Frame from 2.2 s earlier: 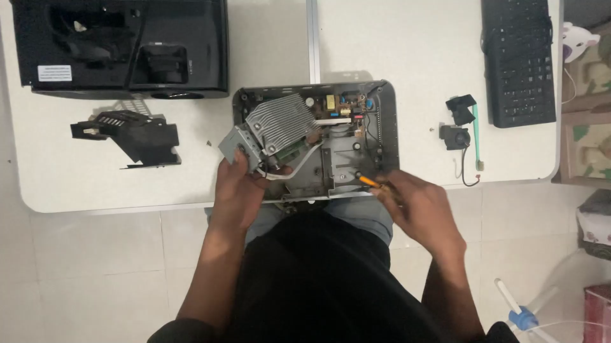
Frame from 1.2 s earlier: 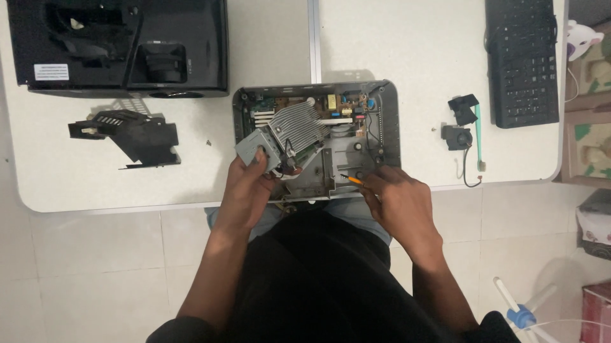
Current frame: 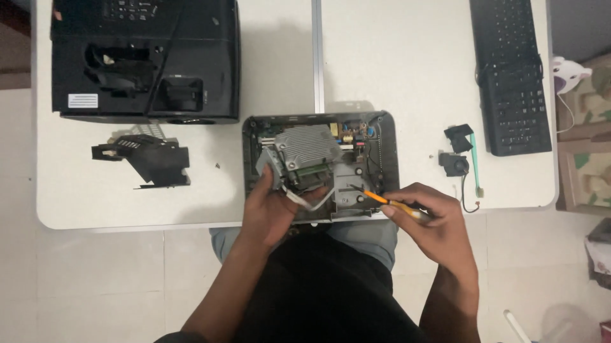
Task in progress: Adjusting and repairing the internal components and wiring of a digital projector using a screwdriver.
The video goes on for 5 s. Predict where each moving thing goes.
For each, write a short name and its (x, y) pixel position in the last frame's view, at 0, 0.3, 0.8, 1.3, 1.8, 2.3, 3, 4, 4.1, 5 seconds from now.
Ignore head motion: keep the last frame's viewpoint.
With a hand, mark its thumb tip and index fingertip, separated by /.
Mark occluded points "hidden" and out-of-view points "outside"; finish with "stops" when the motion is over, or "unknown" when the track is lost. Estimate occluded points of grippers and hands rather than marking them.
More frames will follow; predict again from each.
grey optical assembly with finned heatsink: (299, 160) (317, 168) (295, 158) (302, 170) (302, 166) stops
orange screwdriver: (390, 203) (390, 212) (397, 192) (386, 191) (383, 189) (382, 189) (379, 187) (376, 188) stops
left hand: (267, 164)/(296, 147) (294, 168)/(311, 154) (253, 173)/(293, 148) (258, 183)/(310, 165) (259, 176)/(309, 159) (260, 182)/(308, 161) (255, 179)/(309, 161) (259, 178)/(305, 159) (257, 179)/(305, 158) (261, 180)/(308, 162)
right hand: (382, 212)/(382, 198) (384, 220)/(384, 207) (404, 198)/(393, 188) (388, 198)/(384, 184) (380, 192)/(377, 179) (379, 191)/(376, 180) (376, 191)/(375, 181) (368, 190)/(368, 181) stops

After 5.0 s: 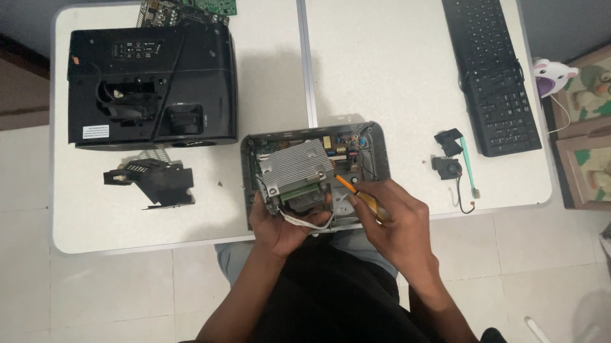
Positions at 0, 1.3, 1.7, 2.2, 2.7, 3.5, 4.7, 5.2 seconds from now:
grey optical assembly with finned heatsink: (294, 175) (294, 175) (293, 175) (292, 175) (292, 175) (290, 173) (305, 214) (309, 216)
orange screwdriver: (358, 193) (358, 198) (357, 198) (357, 200) (357, 200) (378, 194) (353, 220) (355, 222)
left hand: (256, 192)/(300, 173) (257, 194)/(302, 176) (257, 193)/(302, 175) (256, 193)/(299, 174) (256, 192)/(301, 175) (260, 196)/(286, 173) (290, 228)/(316, 185) (295, 230)/(322, 190)
right hand: (353, 195)/(352, 187) (356, 199)/(353, 192) (354, 200)/(352, 193) (354, 201)/(352, 194) (355, 202)/(351, 195) (370, 202)/(375, 190) (374, 232)/(360, 219) (376, 236)/(362, 222)

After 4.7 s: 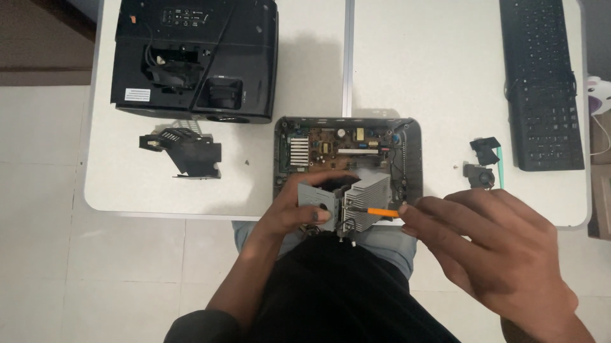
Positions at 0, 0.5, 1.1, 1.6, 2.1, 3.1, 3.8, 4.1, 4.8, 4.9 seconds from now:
left hand: (327, 213)/(355, 175) (331, 216)/(360, 181) (333, 219)/(357, 180) (333, 214)/(349, 176) (335, 216)/(347, 173) (338, 213)/(343, 171) (339, 213)/(343, 174) (340, 211)/(343, 177) (342, 210)/(348, 178) (343, 212)/(348, 179)
right hand: (418, 228)/(405, 213) (417, 234)/(404, 217) (404, 230)/(403, 219) (400, 231)/(402, 213) (396, 226)/(404, 207) (399, 221)/(402, 205) (394, 222)/(404, 206) (396, 221)/(406, 208) (393, 222)/(402, 203) (399, 218)/(406, 207)

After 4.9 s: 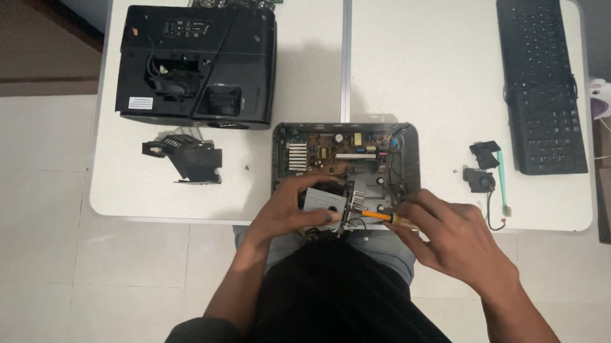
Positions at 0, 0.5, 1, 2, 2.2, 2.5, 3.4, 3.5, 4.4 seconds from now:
grey optical assembly with finned heatsink: (334, 205) (336, 204) (337, 203) (337, 200) (337, 203) (337, 201) (331, 184) stops
orange screwdriver: (391, 218) (391, 217) (392, 216) (386, 213) (386, 217) (376, 212) (413, 202) (414, 202) (390, 211)
left hand: (338, 217)/(344, 185) (340, 216)/(344, 186) (341, 218)/(343, 182) (342, 213)/(345, 178) (344, 222)/(344, 184) (344, 219)/(342, 181) (339, 208)/(334, 166) stops
right hand: (395, 223)/(402, 213) (397, 222)/(396, 209) (392, 219)/(395, 214) (388, 214)/(385, 208) (386, 216)/(378, 211) (384, 220)/(377, 216) (411, 211)/(400, 198) (413, 210)/(405, 198) (398, 216)/(394, 215)

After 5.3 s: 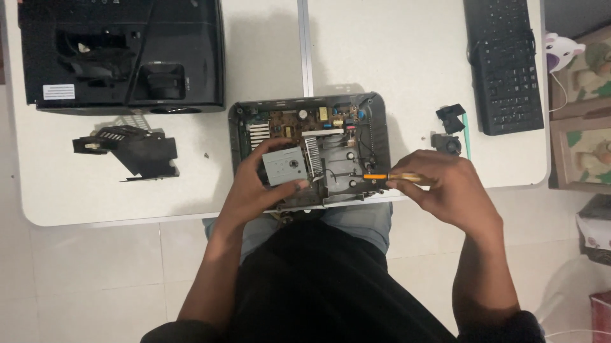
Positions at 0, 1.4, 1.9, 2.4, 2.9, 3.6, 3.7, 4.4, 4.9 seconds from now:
grey optical assembly with finned heatsink: (291, 164) (295, 171) (300, 177) (300, 178) (301, 178) (297, 184) stops
orange screwdriver: (389, 176) (399, 186) (368, 193) (366, 190) (363, 192) (357, 198) stops
left hand: (303, 184)/(292, 142) (302, 194)/(305, 151) (305, 204)/(311, 156) (304, 205)/(310, 157) (305, 205)/(309, 158) (302, 211)/(304, 160) (302, 212)/(305, 160) (300, 212)/(301, 162) (303, 213)/(303, 165)
right hand: (394, 185)/(388, 177) (398, 195)/(405, 183) (367, 201)/(373, 193) (364, 199)/(371, 189) (364, 200)/(370, 193) (361, 204)/(363, 195) (357, 207)/(364, 196) (360, 194)/(367, 202) (354, 201)/(358, 195)

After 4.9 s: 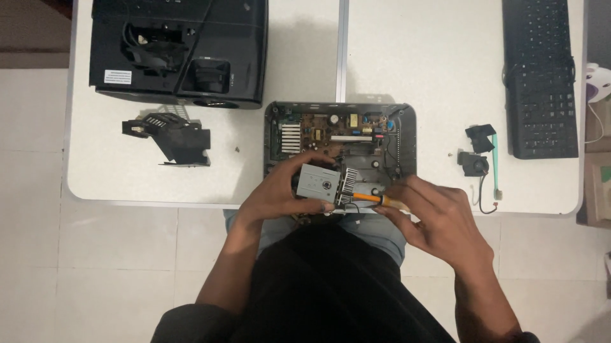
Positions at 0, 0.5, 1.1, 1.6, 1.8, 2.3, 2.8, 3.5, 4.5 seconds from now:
grey optical assembly with finned heatsink: (326, 184) (326, 183) (330, 183) (331, 181) (331, 184) (321, 180) (315, 166) (308, 162) (307, 167)
orange screwdriver: (382, 200) (380, 202) (385, 200) (381, 199) (379, 204) (367, 210) (360, 201) (356, 198) (345, 197)
left hand: (330, 211)/(334, 165) (329, 209)/(332, 164) (334, 209)/(340, 165) (334, 188)/(342, 157) (337, 186)/(343, 161) (334, 182)/(337, 161) (324, 169)/(326, 153) (318, 162)/(319, 149) (320, 168)/(320, 153)
right hand: (382, 205)/(386, 199) (376, 211)/(382, 198) (384, 201)/(383, 192) (389, 206)/(382, 199) (389, 210)/(376, 202) (369, 217)/(367, 199) (360, 207)/(351, 194) (349, 208)/(346, 189) (347, 207)/(339, 194)

